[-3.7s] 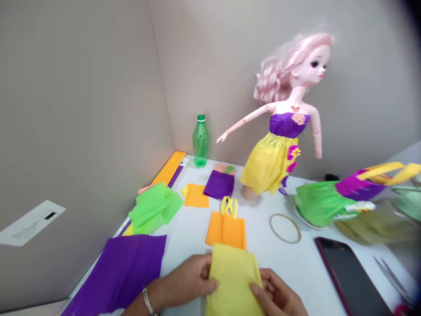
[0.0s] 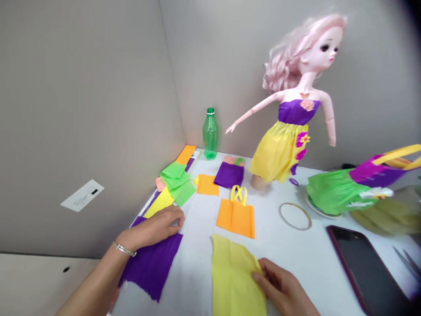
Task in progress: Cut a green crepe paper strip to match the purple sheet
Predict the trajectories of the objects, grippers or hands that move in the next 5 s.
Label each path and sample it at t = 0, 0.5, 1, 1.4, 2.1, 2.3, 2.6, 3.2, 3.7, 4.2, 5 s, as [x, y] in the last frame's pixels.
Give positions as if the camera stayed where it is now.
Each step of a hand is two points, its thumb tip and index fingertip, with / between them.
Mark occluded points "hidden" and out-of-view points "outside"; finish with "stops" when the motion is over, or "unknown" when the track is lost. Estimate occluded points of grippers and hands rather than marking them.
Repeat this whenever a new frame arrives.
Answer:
yellow crepe paper sheet: [237, 277] [237, 277] [245, 285] stops
large purple crepe paper sheet: [153, 260] [159, 259] [197, 268] [196, 265] [190, 257] [190, 258] [190, 258] [190, 258] [190, 258] [194, 261] [194, 262]
left hand: [175, 228]/[180, 229] [180, 240]/[183, 240] [217, 247]/[220, 237] [212, 244]/[218, 233] [214, 265]/[223, 255] [211, 278]/[225, 253] [213, 283]/[224, 249] [214, 288]/[226, 249] [215, 240]/[219, 232] [219, 239]/[221, 240] [215, 241]/[220, 242]
right hand: [252, 272]/[263, 287] [252, 272]/[263, 285] [255, 271]/[266, 284] [256, 271]/[262, 283] [258, 269]/[263, 281] [258, 269]/[262, 280] [258, 269]/[257, 275] [257, 263]/[261, 277] stops

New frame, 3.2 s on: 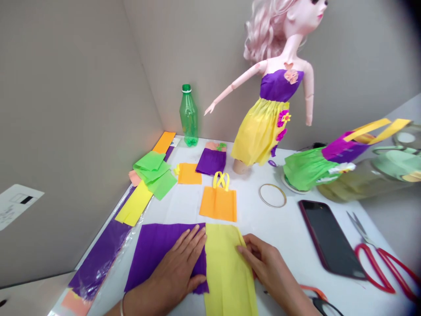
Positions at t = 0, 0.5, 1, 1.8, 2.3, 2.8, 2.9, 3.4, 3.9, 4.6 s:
yellow crepe paper sheet: [228, 267] [228, 267] [228, 264] [228, 265] [225, 260] [225, 260] [225, 260] [272, 248] [214, 260] [78, 225]
large purple crepe paper sheet: [166, 257] [166, 257] [175, 258] [175, 258] [181, 241] [181, 241] [181, 241] [179, 241] [168, 242] [168, 242]
left hand: [200, 274]/[209, 236] [197, 231]/[202, 222] [202, 228]/[204, 228] [198, 231]/[202, 231] [209, 216]/[209, 219] [207, 217]/[206, 218] [206, 218]/[206, 219] [204, 230]/[208, 217] [217, 302]/[229, 241] [120, 220]/[125, 203]
right hand: [239, 245]/[243, 257] [239, 243]/[247, 256] [239, 245]/[243, 256] [239, 244]/[245, 256] [241, 240]/[249, 254] [241, 239]/[247, 253] [241, 240]/[248, 254] [298, 246]/[290, 251] [219, 257]/[225, 268] [166, 185]/[162, 184]

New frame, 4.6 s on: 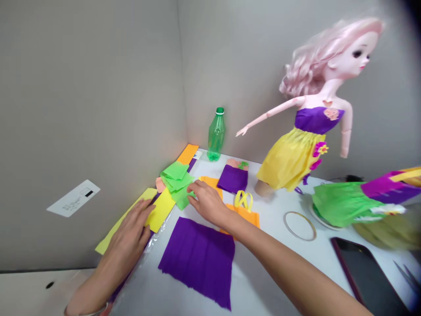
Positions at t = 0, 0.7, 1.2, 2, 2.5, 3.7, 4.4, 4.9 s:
yellow crepe paper sheet: [123, 224] [134, 242] [139, 229] stops
green crepe paper strip: [178, 183] [189, 156] [184, 156] [184, 156] [186, 156] [268, 288] outside outside
large purple crepe paper sheet: [199, 259] [199, 259] [199, 259] [199, 259] [199, 259] [199, 259] [196, 255] [180, 224]
left hand: [147, 225]/[152, 209] [159, 200]/[167, 194] [168, 181]/[172, 174] [187, 226]/[191, 219] [187, 169]/[181, 167] outside [199, 237]/[199, 232] [204, 206]/[202, 189]
right hand: [192, 197]/[188, 195] [203, 155]/[200, 156] [185, 170]/[185, 166] [237, 246]/[229, 236] [252, 267]/[245, 255] [249, 255]/[238, 260] unknown

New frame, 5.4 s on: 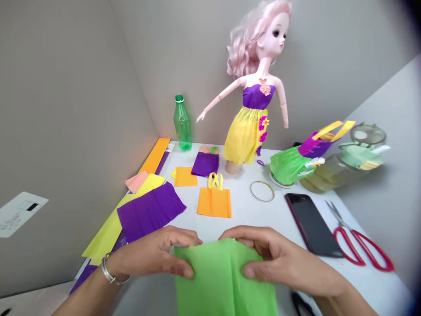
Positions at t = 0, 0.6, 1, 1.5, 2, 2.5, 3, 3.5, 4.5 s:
green crepe paper strip: [224, 279] [255, 264] [266, 272] [264, 250] [258, 246] [255, 249] [256, 251] [253, 273] [253, 281]
large purple crepe paper sheet: [151, 212] [151, 212] [151, 212] [151, 212] [151, 212] [151, 212] [151, 212] [181, 211] [193, 225]
left hand: [194, 274]/[197, 267] [187, 232]/[182, 233] [219, 237]/[216, 238] [206, 218]/[204, 214] [207, 220]/[204, 224] [194, 215]/[196, 210] [196, 211]/[194, 206] [228, 219]/[231, 209] [171, 230]/[172, 218]
right hand: [243, 271]/[220, 242] [306, 260]/[291, 235] [225, 244]/[223, 240] [238, 222]/[236, 227] [236, 221]/[238, 230] [237, 219]/[235, 223] [236, 230]/[242, 234] [233, 239]/[233, 230] [237, 237]/[247, 244]

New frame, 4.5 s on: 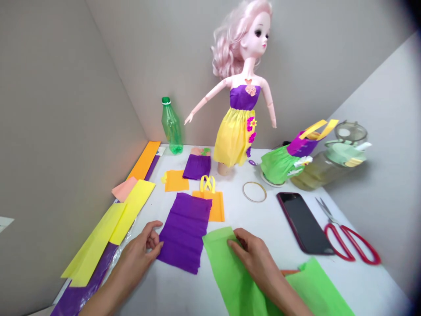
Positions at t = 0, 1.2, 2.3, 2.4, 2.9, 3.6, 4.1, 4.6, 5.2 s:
green crepe paper strip: [247, 290] [241, 293] [240, 286] [240, 285] [232, 278] [242, 283] [236, 284] [235, 285] [239, 272]
large purple crepe paper sheet: [186, 231] [170, 279] [178, 269] [179, 265] [177, 261] [177, 261] [177, 261] [177, 261] [181, 260]
left hand: [161, 239]/[163, 226] [196, 243]/[198, 220] [193, 220]/[195, 223] [193, 218]/[195, 221] [204, 223]/[202, 213] [214, 228]/[210, 219] [224, 264]/[226, 232] unknown
right hand: [230, 241]/[241, 248] [225, 248]/[220, 246] [220, 230]/[227, 236] [220, 227]/[227, 234] [220, 226]/[218, 222] [236, 221]/[227, 211] [233, 223]/[236, 226] [221, 234]/[222, 238] [215, 229]/[217, 233]

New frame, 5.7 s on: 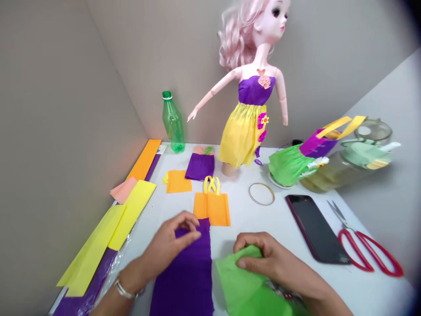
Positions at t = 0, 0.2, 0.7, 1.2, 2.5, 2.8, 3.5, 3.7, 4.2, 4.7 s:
green crepe paper strip: [253, 291] [260, 307] outside outside [243, 290] [241, 281] [238, 253] [237, 252] [238, 256] [237, 258]
large purple crepe paper sheet: [184, 270] [184, 270] [195, 256] [187, 246] [182, 238] stops
left hand: [200, 234]/[198, 230] [190, 225]/[191, 219] [164, 220]/[160, 224] [159, 233]/[151, 229] outside unknown
right hand: [235, 259]/[238, 261] [241, 284]/[242, 279] outside [246, 313]/[238, 297] [235, 229]/[238, 235] [235, 227]/[237, 232] [236, 225]/[236, 229] stops

